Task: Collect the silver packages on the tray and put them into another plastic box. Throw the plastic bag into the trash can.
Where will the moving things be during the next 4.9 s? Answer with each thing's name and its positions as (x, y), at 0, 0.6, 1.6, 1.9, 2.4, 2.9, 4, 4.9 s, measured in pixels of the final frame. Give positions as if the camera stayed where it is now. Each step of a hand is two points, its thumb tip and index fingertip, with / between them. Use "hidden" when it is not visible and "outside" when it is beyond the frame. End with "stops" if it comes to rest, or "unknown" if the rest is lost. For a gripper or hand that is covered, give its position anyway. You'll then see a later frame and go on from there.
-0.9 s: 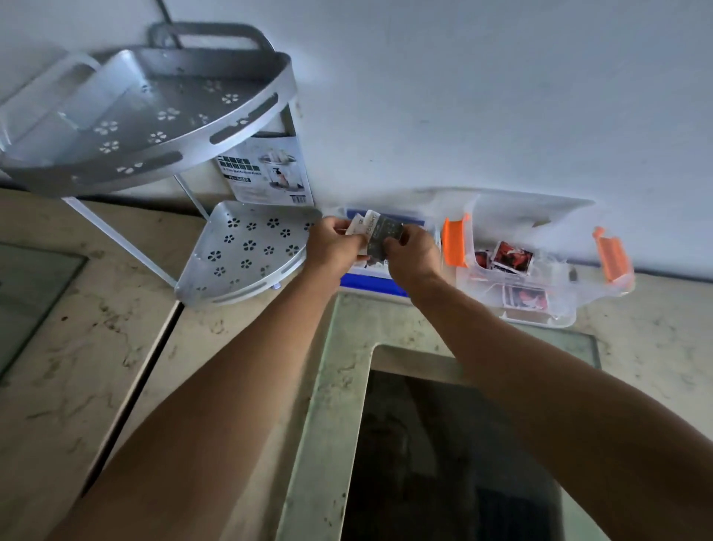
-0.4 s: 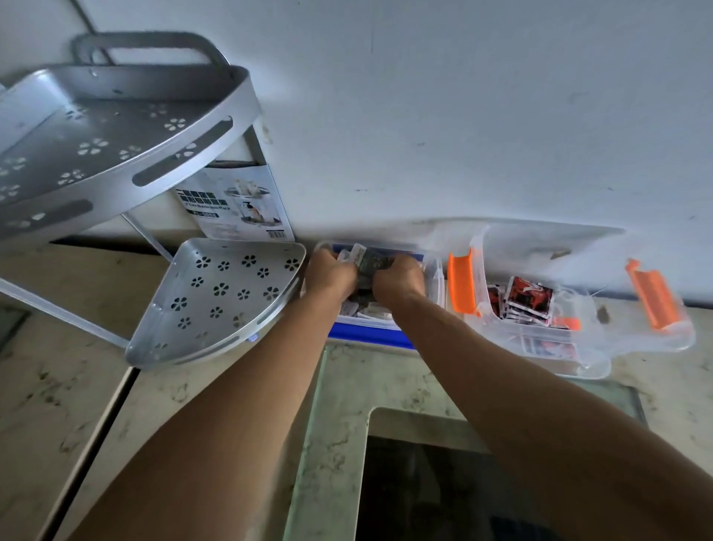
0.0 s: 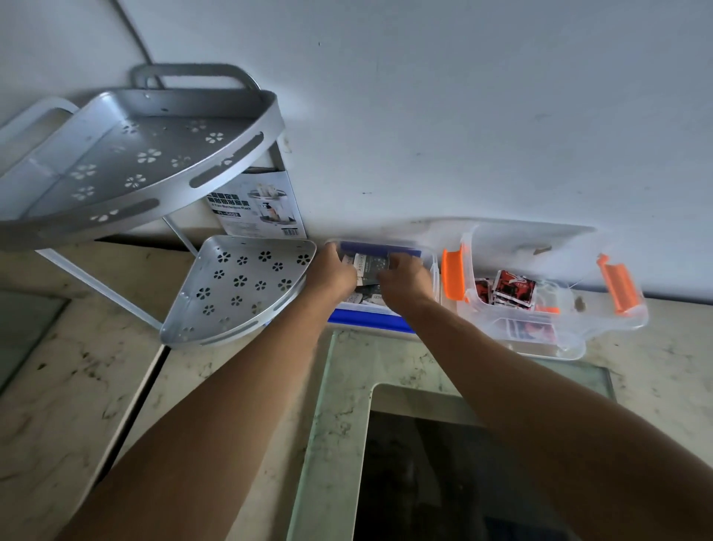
left hand: (345, 270)/(347, 246) (376, 401)/(358, 360) outside outside outside outside outside outside
right hand: (383, 274)/(384, 273) (434, 406)/(458, 363) outside outside outside outside outside outside

